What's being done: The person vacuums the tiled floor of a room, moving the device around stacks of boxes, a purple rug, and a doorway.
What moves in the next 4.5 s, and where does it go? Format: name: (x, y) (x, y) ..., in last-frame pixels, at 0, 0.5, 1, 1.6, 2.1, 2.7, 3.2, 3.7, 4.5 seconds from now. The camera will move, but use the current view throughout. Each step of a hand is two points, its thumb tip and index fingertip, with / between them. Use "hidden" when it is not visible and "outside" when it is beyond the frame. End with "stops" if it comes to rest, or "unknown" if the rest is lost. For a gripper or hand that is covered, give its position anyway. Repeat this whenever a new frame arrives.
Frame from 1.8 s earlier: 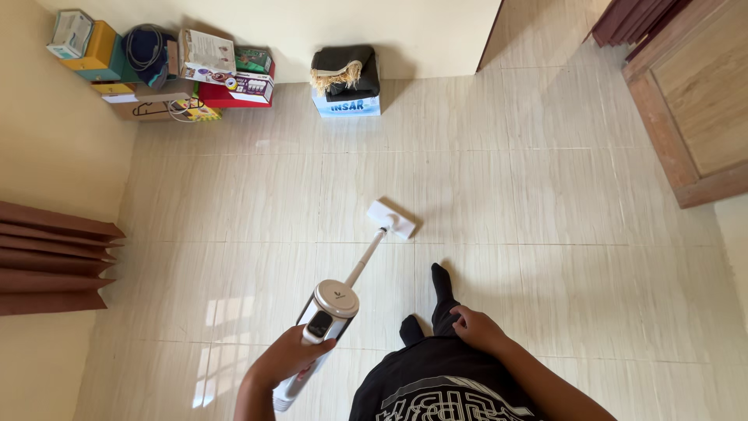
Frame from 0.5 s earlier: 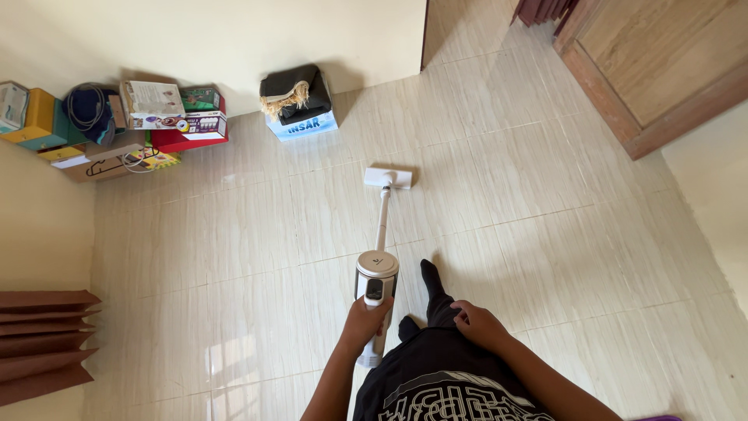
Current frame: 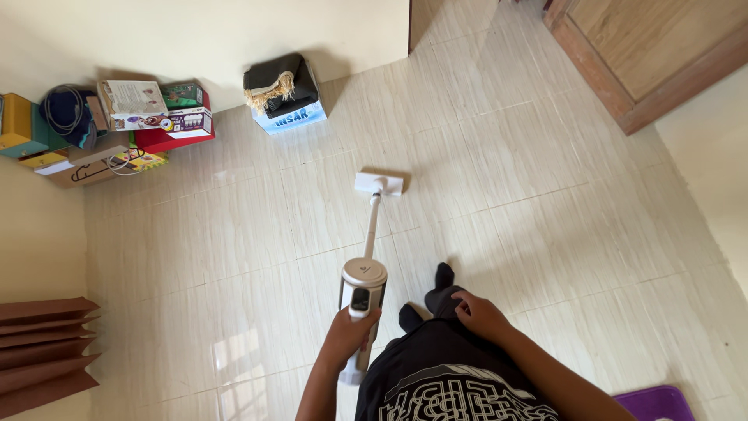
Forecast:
white cordless stick vacuum: (363, 277) (364, 285) (387, 248) (424, 205) (438, 158) (411, 125) (409, 109) (420, 113) (484, 127)
left hand: (379, 311)/(372, 322) (377, 324)/(366, 336) (403, 281)/(398, 292) (448, 229)/(448, 242) (463, 179)/(462, 192) (435, 142)/(432, 157) (432, 126)/(430, 138) (446, 127)/(441, 139) (510, 131)/(508, 154)
right hand: (457, 311)/(455, 297) (459, 309)/(456, 295) (468, 285)/(465, 272) (496, 224)/(491, 212) (512, 211)/(504, 203) (479, 178)/(474, 174) (471, 168)/(468, 164) (474, 160)/(467, 155) (500, 162)/(506, 151)

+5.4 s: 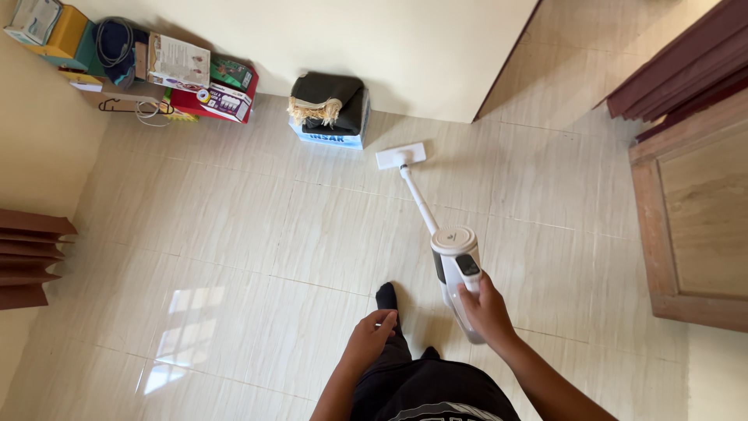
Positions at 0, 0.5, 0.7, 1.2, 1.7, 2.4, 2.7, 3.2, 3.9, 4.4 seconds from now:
white cordless stick vacuum: (455, 243) (423, 185) (403, 174) (390, 186) (395, 190) (383, 206) (388, 225) (405, 296) outside outside
left hand: (394, 314)/(394, 313) (375, 284)/(374, 283) (361, 275)/(360, 273) (345, 258)/(344, 258) (341, 278)/(336, 274) (349, 273)/(346, 269) (349, 281)/(346, 275) (348, 331)/(346, 318) outside/(362, 404) outside
right hand: (459, 287)/(469, 271) (423, 222)/(431, 217) (398, 208)/(404, 203) (390, 222)/(400, 213) (410, 226)/(408, 207) (399, 241)/(396, 224) (397, 268)/(402, 252) (407, 347)/(416, 331) outside outside

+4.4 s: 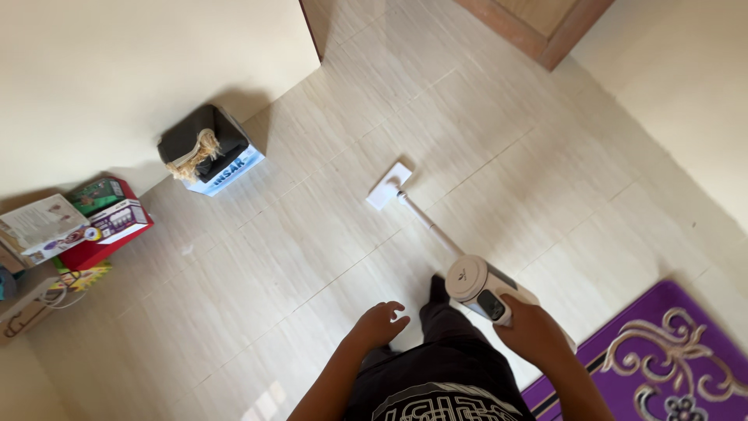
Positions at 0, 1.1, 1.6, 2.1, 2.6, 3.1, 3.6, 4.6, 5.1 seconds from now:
white cordless stick vacuum: (470, 280) (373, 266) (355, 231) (388, 271) (388, 286) (361, 240) (365, 214) (336, 157) (313, 133)
left hand: (408, 320)/(401, 309) (315, 337)/(312, 330) (311, 327)/(309, 320) (339, 315)/(336, 308) (350, 314)/(354, 304) (340, 297)/(344, 290) (366, 275)/(368, 267) (374, 199)/(367, 186) (345, 159)/(340, 160)
right hand: (495, 325)/(497, 298) (382, 304)/(391, 284) (364, 263)/(372, 252) (399, 309)/(408, 296) (392, 325)/(412, 317) (365, 276)/(380, 262) (373, 249)/(381, 239) (362, 188)/(362, 166) (395, 179)/(399, 162)

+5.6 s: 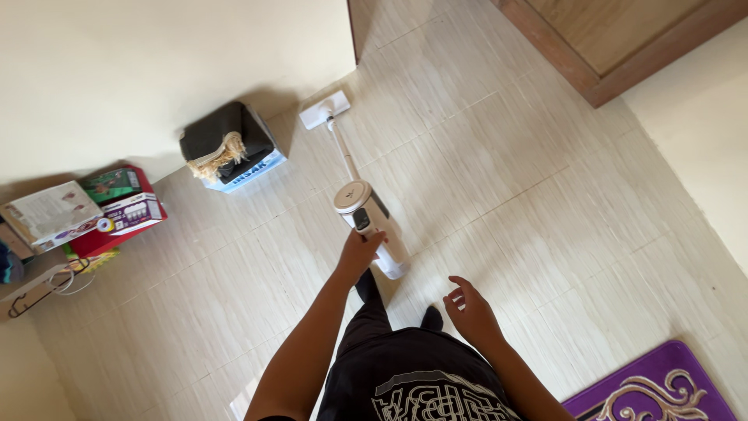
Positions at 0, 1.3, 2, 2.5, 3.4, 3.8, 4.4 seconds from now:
white cordless stick vacuum: (354, 200) (341, 258) (369, 161) (407, 174) (418, 137) (411, 131) (425, 155)
left hand: (383, 232)/(379, 232) (340, 307)/(334, 294) (376, 192)/(373, 198) (414, 211)/(414, 215) (343, 237)/(339, 235) (358, 250)/(356, 250) (368, 250)/(365, 247)
right hand: (444, 300)/(451, 279) (452, 317)/(456, 295) (426, 282)/(429, 269) (397, 229)/(419, 219) (430, 184)/(439, 161) (429, 174)/(433, 152) (443, 197)/(447, 176)

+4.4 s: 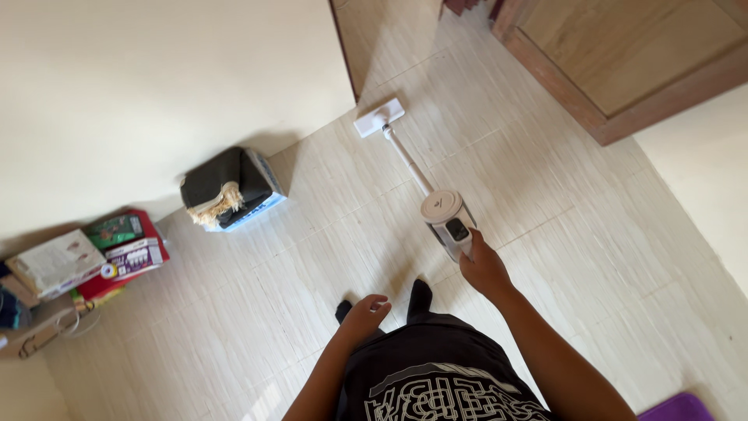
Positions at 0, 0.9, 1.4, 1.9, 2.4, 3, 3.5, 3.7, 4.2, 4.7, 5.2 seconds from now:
white cordless stick vacuum: (443, 209) (432, 304) (408, 371) outside outside (423, 396) outside outside outside (411, 412) (425, 376)
left hand: (388, 307)/(385, 300) (362, 311)/(364, 301) (382, 361)/(392, 338) outside/(416, 413) outside/(406, 412) (344, 382)/(354, 364) outside outside outside/(359, 414) (316, 358)/(326, 346) (328, 328)/(336, 318)
right hand: (463, 254)/(466, 230) (433, 369)/(445, 341) outside/(414, 405) outside outside outside outside outside outside outside outside/(423, 407)

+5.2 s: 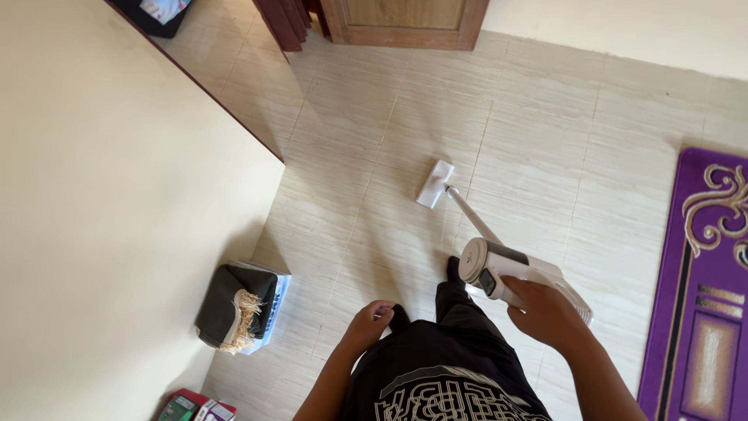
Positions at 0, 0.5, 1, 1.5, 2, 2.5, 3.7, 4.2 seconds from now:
white cordless stick vacuum: (480, 261) (484, 225) (487, 178) (482, 151) (498, 137) (447, 116) (356, 120) (348, 112)
left hand: (393, 313)/(392, 305) (434, 264)/(431, 260) (460, 233)/(454, 232) (452, 209)/(447, 208) (452, 194)/(448, 193) (406, 180)/(403, 181) (353, 147)/(343, 132) (340, 140)/(342, 124)
right hand: (510, 306)/(499, 281) (525, 260)/(507, 237) (531, 199)/(511, 184) (526, 170)/(510, 160) (547, 152)/(530, 142) (488, 131)/(478, 118) (387, 137)/(380, 122) (366, 133)/(373, 123)

